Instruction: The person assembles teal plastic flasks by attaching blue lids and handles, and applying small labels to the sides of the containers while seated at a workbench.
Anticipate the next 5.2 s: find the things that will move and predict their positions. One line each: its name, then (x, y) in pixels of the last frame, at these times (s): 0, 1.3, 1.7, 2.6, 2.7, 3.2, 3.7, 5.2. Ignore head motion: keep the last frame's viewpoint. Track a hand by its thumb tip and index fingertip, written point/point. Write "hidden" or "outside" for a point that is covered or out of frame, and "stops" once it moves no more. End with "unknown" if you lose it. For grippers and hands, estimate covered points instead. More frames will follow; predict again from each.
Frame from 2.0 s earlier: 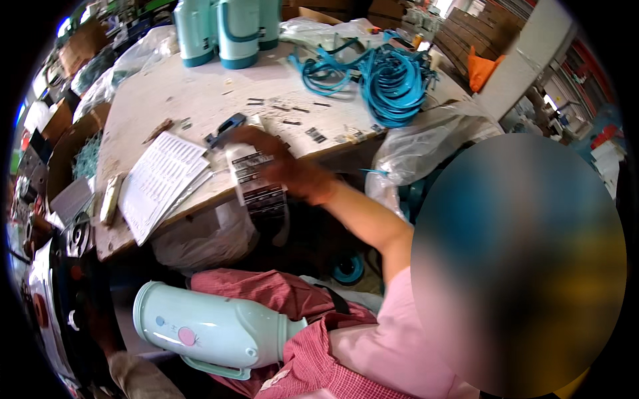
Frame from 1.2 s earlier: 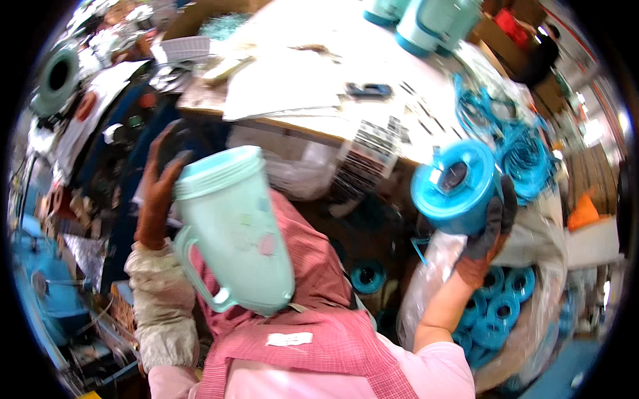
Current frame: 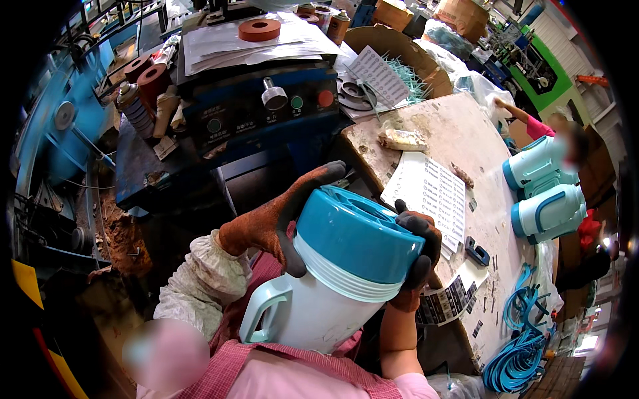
teal flask with pink and blue dots: (318, 304) (310, 327) (303, 306) (282, 318) (284, 326) (311, 297) (300, 336) (334, 321)
blue screw-on flask base: (357, 232) (327, 250) (323, 208) (217, 179) (209, 184) (278, 175) hidden hidden
left hand: (282, 286)/(334, 165) (329, 317)/(360, 244) (316, 282)/(348, 218) (241, 255)/(234, 199) (237, 249)/(231, 202) (246, 284)/(252, 282) (305, 273)/(332, 263) (266, 357)/(269, 340)
right hand: (427, 264)/(413, 222) (351, 314)/(406, 245) (336, 281)/(385, 223) (276, 212)/(273, 198) (272, 207)/(267, 194) (483, 254)/(492, 245) (510, 315)/(518, 312) (354, 342)/(337, 322)

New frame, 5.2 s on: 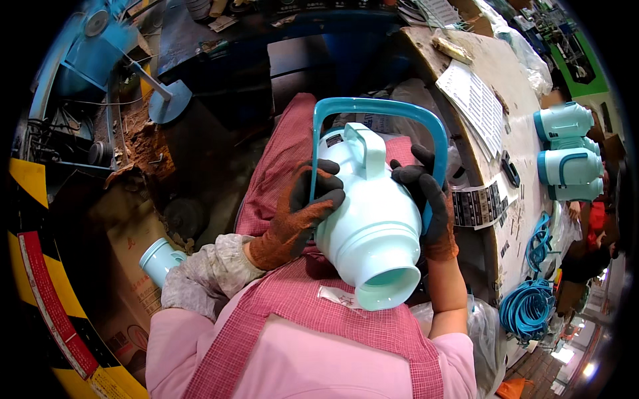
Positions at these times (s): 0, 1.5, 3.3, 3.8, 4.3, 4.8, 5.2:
teal flask with pink and blue dots: (367, 214) (569, 204) stops
blue U-shaped carry handle: (379, 106) hidden (580, 224) stops
plain teal flask: hidden (175, 261) (438, 45) (308, 170) (305, 164) (304, 132) (348, 94)
small black label: hidden hidden (503, 215) (369, 229) (345, 219) (311, 219) (364, 178)
left hand: (331, 191)/(335, 173) (159, 239)/(149, 236) outside (328, 61)/(326, 71) (311, 55)/(322, 69) (316, 48)/(317, 56) (333, 44)/(322, 35)
right hand: (434, 177)/(412, 158) (410, 107)/(410, 86) (501, 219)/(508, 214) (371, 240)/(381, 208) (341, 236)/(359, 202) (416, 139)/(417, 134) (420, 149)/(427, 145)

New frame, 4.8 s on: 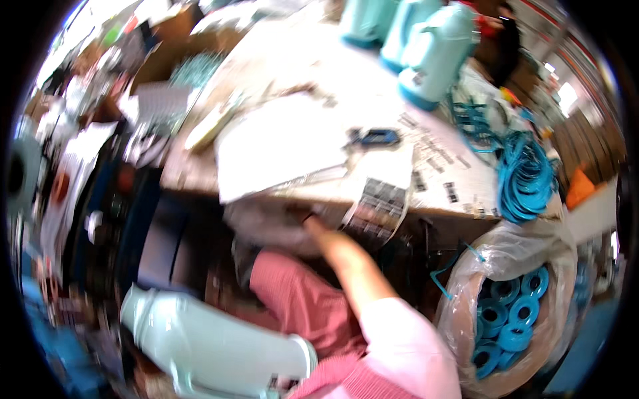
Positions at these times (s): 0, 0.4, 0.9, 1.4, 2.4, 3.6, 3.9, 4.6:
plain teal flask: (215, 349) (191, 318) (229, 343) (267, 349) (295, 328) (259, 334) (230, 319) (260, 312)
small black label: (283, 382) (269, 340) hidden hidden hidden hidden hidden hidden
small brown wrapped hand tool: (297, 90) (297, 90) (297, 90) (297, 90) (297, 90) (297, 90) (293, 116) (285, 177)
left hand: (148, 307)/(157, 296) (146, 327)/(138, 309) (239, 397)/(202, 376) (286, 374)/(226, 344) (335, 371)/(293, 338) outside/(236, 379) (180, 230)/(173, 239) (274, 219)/(273, 190)
right hand: (283, 203)/(281, 197) (296, 203)/(297, 191) (302, 190)/(302, 187) (291, 259)/(285, 251) (341, 363)/(322, 366) (299, 170)/(273, 148) (289, 93)/(282, 83) (298, 184)/(286, 166)

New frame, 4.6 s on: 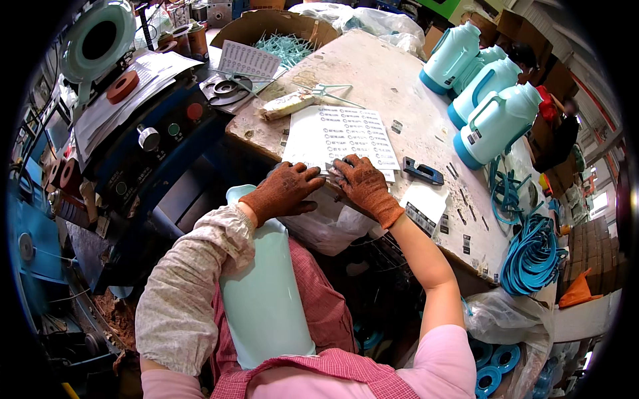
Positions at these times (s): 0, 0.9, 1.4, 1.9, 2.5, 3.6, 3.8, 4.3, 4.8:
plain teal flask: (265, 289) (265, 289) (265, 289) (265, 289) (265, 289) (258, 286) (263, 286) (272, 286) (260, 66)
teal flask with avocado print: (97, 40) (97, 40) (97, 40) (97, 40) (97, 40) (97, 40) (97, 40) (97, 40) (78, 48)
small brown wrapped hand tool: (334, 173) (325, 120) (331, 155) (320, 152) (314, 164) (289, 273) (339, 231) (423, 153) (423, 153)
yellowish wrapped block: (287, 105) (290, 102) (302, 110) (301, 108) (301, 116) stops
left hand: (311, 205)/(320, 180) (288, 110)/(292, 95) (303, 122)/(300, 104) (307, 127)/(304, 110) (300, 198)/(306, 181) (228, 325)/(241, 283) (239, 321)/(263, 280) (217, 273)/(215, 246) (99, 79)/(95, 66)
right hand: (342, 183)/(337, 164) (332, 138)/(325, 120) (335, 167)/(335, 146) (328, 164)/(327, 145) (317, 177)/(315, 154) (288, 298)/(268, 282) (348, 188)/(336, 171) (288, 201)/(291, 142) (353, 137)/(386, 77)

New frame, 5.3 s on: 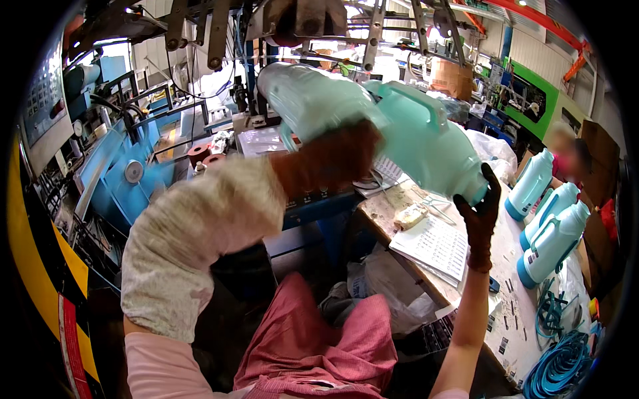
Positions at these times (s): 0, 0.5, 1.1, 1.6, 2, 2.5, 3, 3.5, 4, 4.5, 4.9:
plain teal flask: (427, 143) (323, 115) (335, 103) stops
teal flask with avocado print: (319, 105) (346, 319) (363, 313) (360, 337) (365, 324) (370, 308) (360, 302) (367, 295) (367, 312) (367, 308) (361, 322)
blue screw-on flask base: hidden hidden hidden hidden outside (401, 274) (394, 265) (393, 259) (392, 262) (386, 265) (387, 275)
left hand: (348, 155)/(351, 149) (368, 395)/(387, 396) (370, 240)/(376, 228) (376, 250)/(380, 242) (338, 235)/(343, 226) (374, 271)/(381, 235) (350, 285)/(380, 232) (350, 283)/(377, 228) (346, 297)/(372, 235) (360, 292)/(375, 241) (357, 243)/(376, 245)
right hand: (462, 198)/(490, 169) (368, 163)/(384, 119) (356, 171)/(366, 146) unknown

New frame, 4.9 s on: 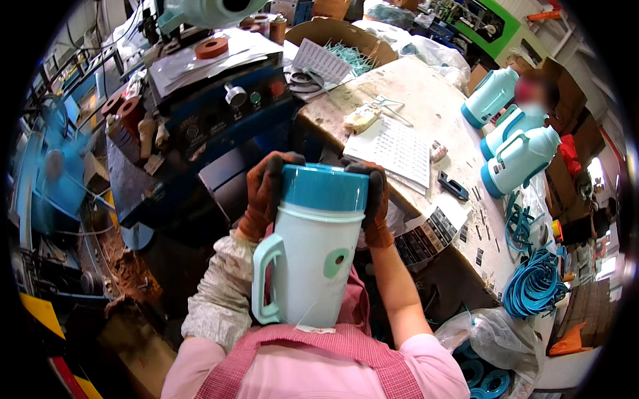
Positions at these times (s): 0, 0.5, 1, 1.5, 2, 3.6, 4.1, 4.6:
teal flask with avocado print: (312, 261) (309, 264) (290, 270) (276, 286) (326, 304) (307, 309) (300, 316) (288, 282)
blue screw-on flask base: (323, 188) (290, 184) hidden hidden hidden hidden hidden hidden
blue U-shaped carry handle: hidden hidden hidden hidden (575, 213) (314, 194) (277, 221) (264, 136)
left hand: (275, 160)/(299, 155) (318, 284)/(335, 281) (285, 213)/(292, 207) (279, 230)/(290, 223) (367, 211)/(403, 200) (260, 285)/(262, 277) (269, 313)/(262, 310) (224, 252)/(220, 232)
right hand: (375, 171)/(356, 167) (302, 200)/(294, 175) (478, 227)/(496, 220) (518, 256)/(517, 259) (562, 225)/(565, 213) (363, 243)/(363, 222) (348, 269)/(319, 244) (330, 209)/(331, 173)

